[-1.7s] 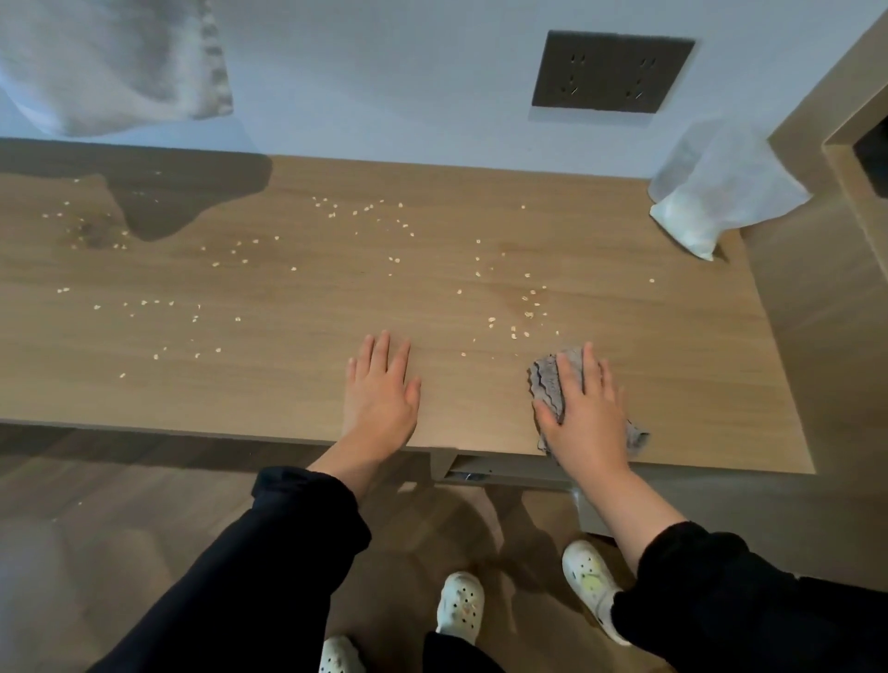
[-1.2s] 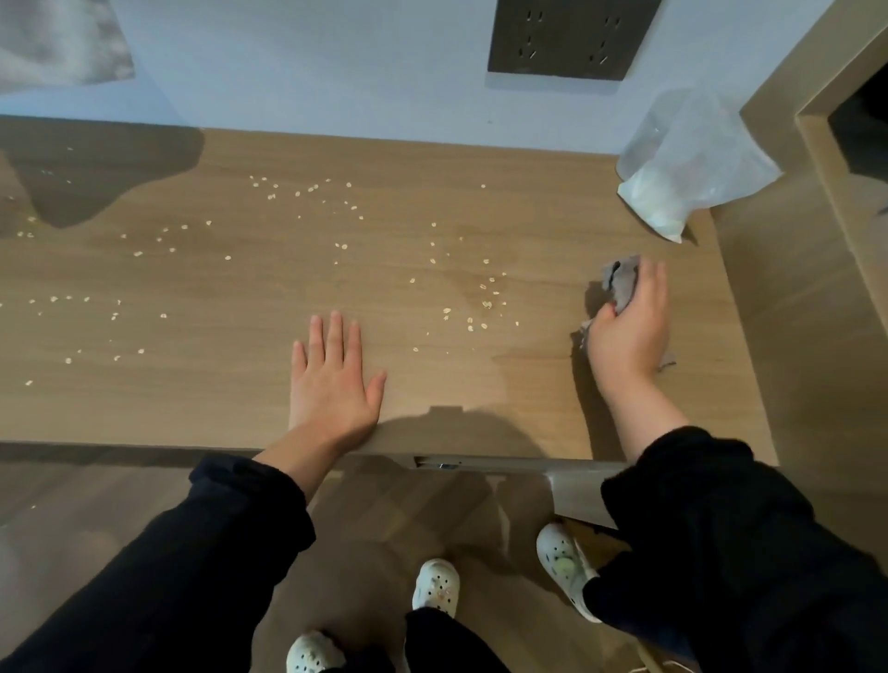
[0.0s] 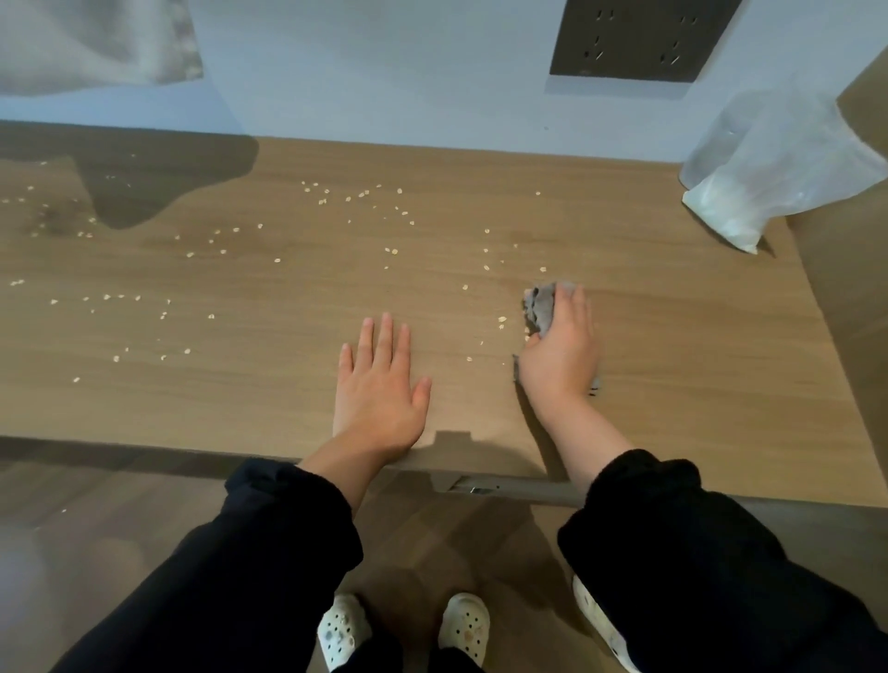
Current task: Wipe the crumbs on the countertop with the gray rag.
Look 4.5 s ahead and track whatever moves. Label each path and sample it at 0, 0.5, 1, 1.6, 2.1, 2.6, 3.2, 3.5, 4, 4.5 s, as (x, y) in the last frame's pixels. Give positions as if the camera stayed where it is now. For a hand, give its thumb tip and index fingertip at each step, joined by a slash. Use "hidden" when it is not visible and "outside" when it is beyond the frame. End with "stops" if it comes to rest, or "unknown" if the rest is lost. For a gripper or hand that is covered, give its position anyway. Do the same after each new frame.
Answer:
gray rag: (544, 316) (595, 279) (598, 239) (529, 181) (558, 180) (482, 199) (538, 251) (475, 301) (509, 308) (537, 342)
pale oat crumbs: (511, 316) (503, 320) (503, 320) (503, 320) (503, 320) (503, 320) (503, 320) (477, 332) (421, 340) (421, 340)
left hand: (422, 367)/(398, 315) (333, 357)/(301, 312) (345, 335)/(304, 295) (348, 321)/(321, 279) (350, 322)/(326, 285) (349, 324)/(326, 284) (347, 321)/(325, 277) (351, 323)/(328, 276) (332, 378)/(328, 329) (329, 373)/(328, 327)
right hand: (546, 332)/(568, 278) (595, 308)/(628, 255) (608, 248)/(628, 216) (533, 203)/(540, 160) (571, 186)/(571, 152) (515, 209)/(471, 179) (564, 262)/(537, 221) (503, 322)/(477, 274) (513, 348)/(539, 280) (541, 369)/(561, 309)

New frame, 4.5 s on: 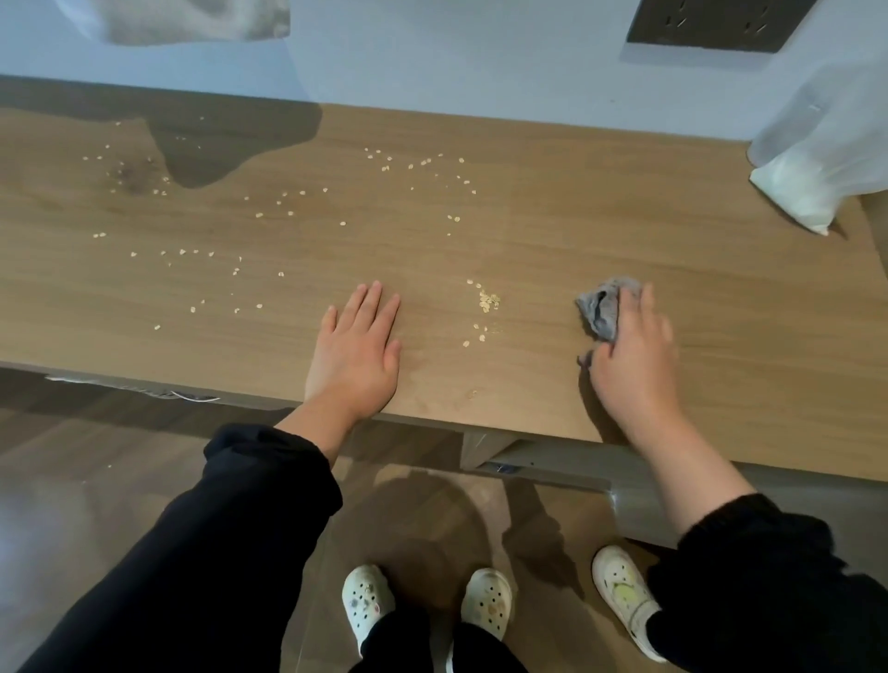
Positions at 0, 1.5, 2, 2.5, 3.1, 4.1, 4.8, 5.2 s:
gray rag: (604, 311) (536, 319) (459, 282) (502, 275) (538, 234) (528, 191) (498, 162) (435, 162)
pale oat crumbs: (484, 305) (484, 305) (450, 314) (459, 305) stops
left hand: (393, 334)/(392, 289) (347, 324)/(349, 282) (346, 324)/(345, 281) (345, 324)/(345, 280) (345, 324)/(343, 278) (402, 238)/(399, 199) (402, 242)/(397, 206) (398, 245)/(395, 208)
right hand: (604, 338)/(627, 280) (519, 325)/(550, 274) (464, 289)/(464, 241) (503, 286)/(501, 242) (542, 233)/(554, 199) (528, 207)/(547, 170) (508, 173)/(499, 136) (450, 164)/(426, 130)

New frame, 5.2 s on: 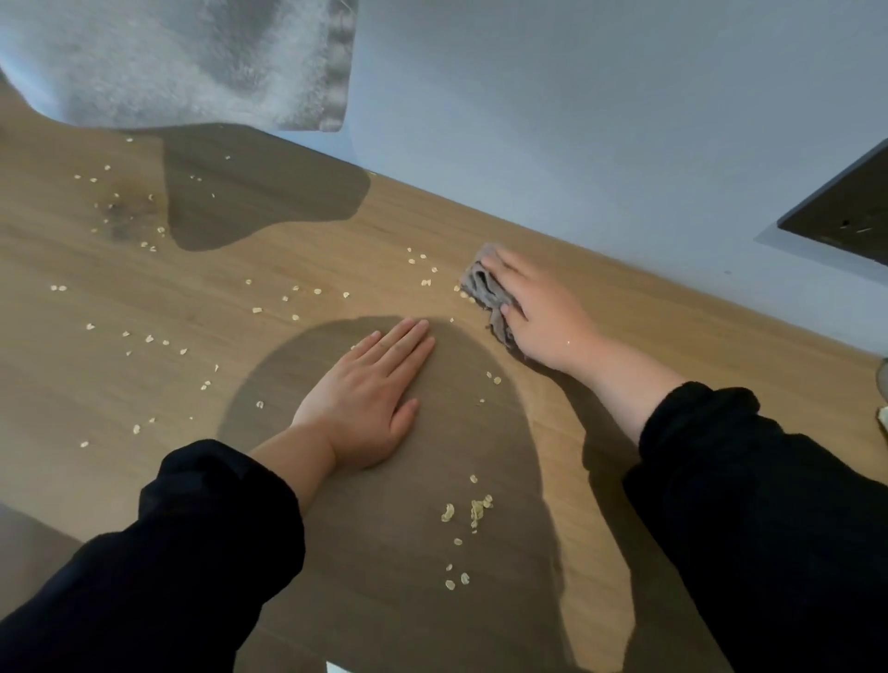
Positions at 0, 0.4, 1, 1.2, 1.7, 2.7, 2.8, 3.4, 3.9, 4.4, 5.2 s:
gray rag: (488, 289) (513, 286) (544, 349) (543, 357) (556, 389) (567, 535) (521, 518) (453, 478) (481, 412) (439, 476) (525, 623)
pale oat crumbs: (472, 518) (472, 518) (472, 518) (472, 518) (472, 518) (472, 518) (467, 514) (430, 480) (429, 465) (416, 478) (407, 461)
left hand: (416, 394)/(425, 336) (416, 395)/(424, 334) (417, 395)/(428, 331) (414, 410)/(422, 342) (337, 502)/(351, 430) (334, 508)/(356, 426) (331, 508)/(355, 430) (290, 531)/(312, 449) (289, 535)/(314, 443) (272, 524)/(314, 443) (201, 507)/(228, 435)
right hand: (506, 298)/(487, 248) (530, 295)/(505, 247) (566, 365)/(548, 310) (562, 375)/(551, 318) (581, 420)/(563, 363) (560, 578)/(607, 513) (506, 553)/(564, 495) (437, 507)/(500, 461) (478, 441)/(525, 384) (440, 516)/(478, 444) (498, 656)/(584, 622)

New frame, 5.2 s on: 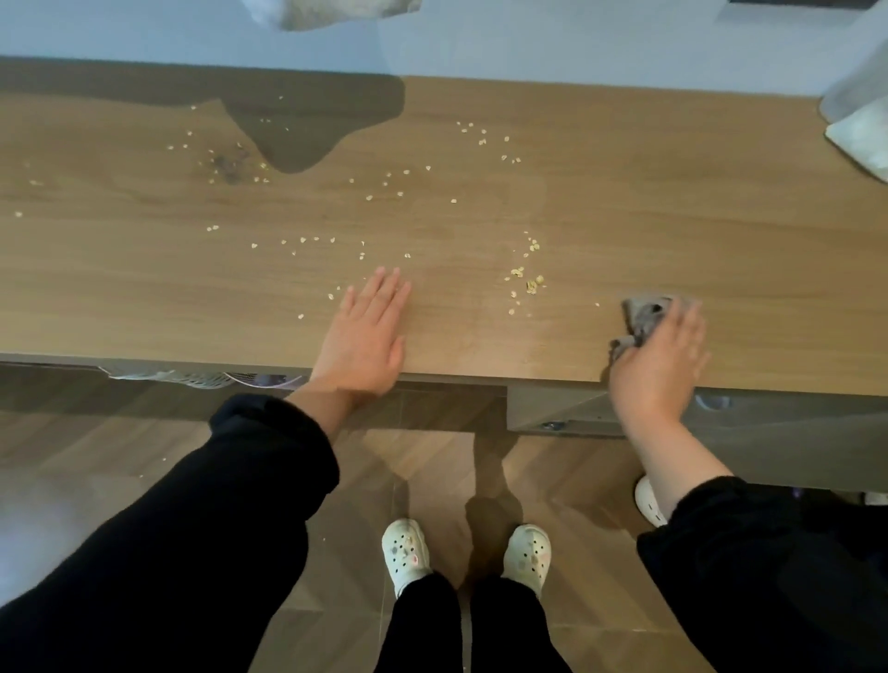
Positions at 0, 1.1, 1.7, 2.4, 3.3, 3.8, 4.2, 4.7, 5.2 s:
gray rag: (644, 321) (589, 255) (546, 273) (477, 239) (486, 240) (510, 201) (504, 148) (492, 114) (466, 108)
pale oat crumbs: (527, 276) (527, 276) (527, 276) (442, 280) (439, 272) stops
left hand: (403, 328)/(402, 274) (310, 311)/(259, 270) (316, 305)/(261, 275) (317, 305)/(265, 267) (319, 305)/(265, 266) (331, 292)/(264, 268) stops
right hand: (633, 349)/(683, 297) (576, 283)/(631, 238) (534, 303)/(581, 249) (477, 260)/(512, 208) (495, 263)/(505, 205) (517, 219)/(535, 167) (503, 171)/(529, 118) (494, 136)/(512, 84) (474, 124)/(477, 77)

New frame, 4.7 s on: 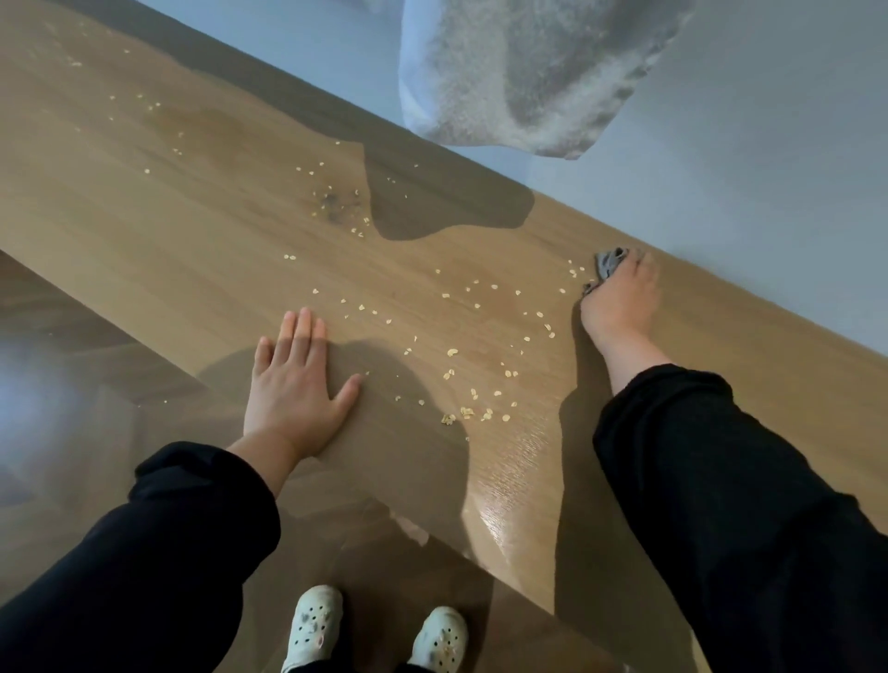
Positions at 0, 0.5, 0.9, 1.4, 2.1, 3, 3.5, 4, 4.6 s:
gray rag: (608, 266) (585, 248) (543, 244) (503, 316) (530, 269) (563, 335) (533, 382) (473, 373) (520, 343)
pale oat crumbs: (476, 397) (476, 397) (476, 397) (473, 384) (478, 380) (478, 380) (478, 380) (454, 366) (436, 359)
left hand: (358, 372)/(314, 318) (357, 371)/(313, 313) (356, 370)/(314, 313) (354, 370)/(313, 316) (353, 366)/(312, 313) (353, 368)/(314, 315) (334, 363)/(317, 308) (289, 347)/(296, 286) (282, 348)/(296, 294)
right hand: (600, 288)/(642, 248) (585, 266)/(610, 225) (564, 258)/(535, 226) (521, 344)/(520, 284) (538, 292)/(530, 247) (574, 366)/(575, 308) (526, 412)/(578, 362) (462, 401)/(515, 358) (513, 371)/(565, 322)

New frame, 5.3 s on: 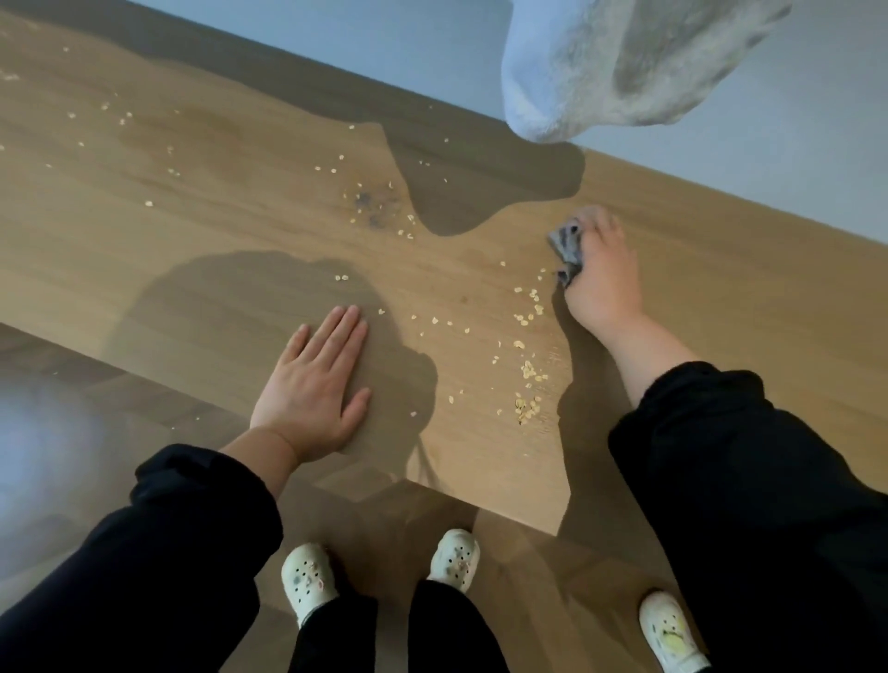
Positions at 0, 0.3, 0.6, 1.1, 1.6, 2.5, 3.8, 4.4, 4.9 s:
gray rag: (568, 248) (580, 272) (566, 340) (543, 390) (581, 426) (617, 476) (582, 345) (538, 281) (509, 252)
pale oat crumbs: (529, 362) (529, 362) (528, 368) (511, 386) (473, 364) (473, 364) (473, 364) (468, 357) (462, 359)
left hand: (368, 386)/(358, 323) (367, 385)/(359, 322) (368, 385)/(360, 319) (369, 378)/(362, 311) (294, 344)/(293, 278) (315, 374)/(332, 306) (301, 330)/(280, 271) (296, 323)/(280, 266) (297, 323)/(280, 268)
right hand: (573, 274)/(579, 212) (614, 298)/(580, 241) (578, 381)/(592, 309) (533, 428)/(582, 369) (565, 462)/(628, 418) (601, 518)/(657, 468) (560, 369)/(630, 339) (530, 309)/(575, 256) (516, 278)/(523, 215)

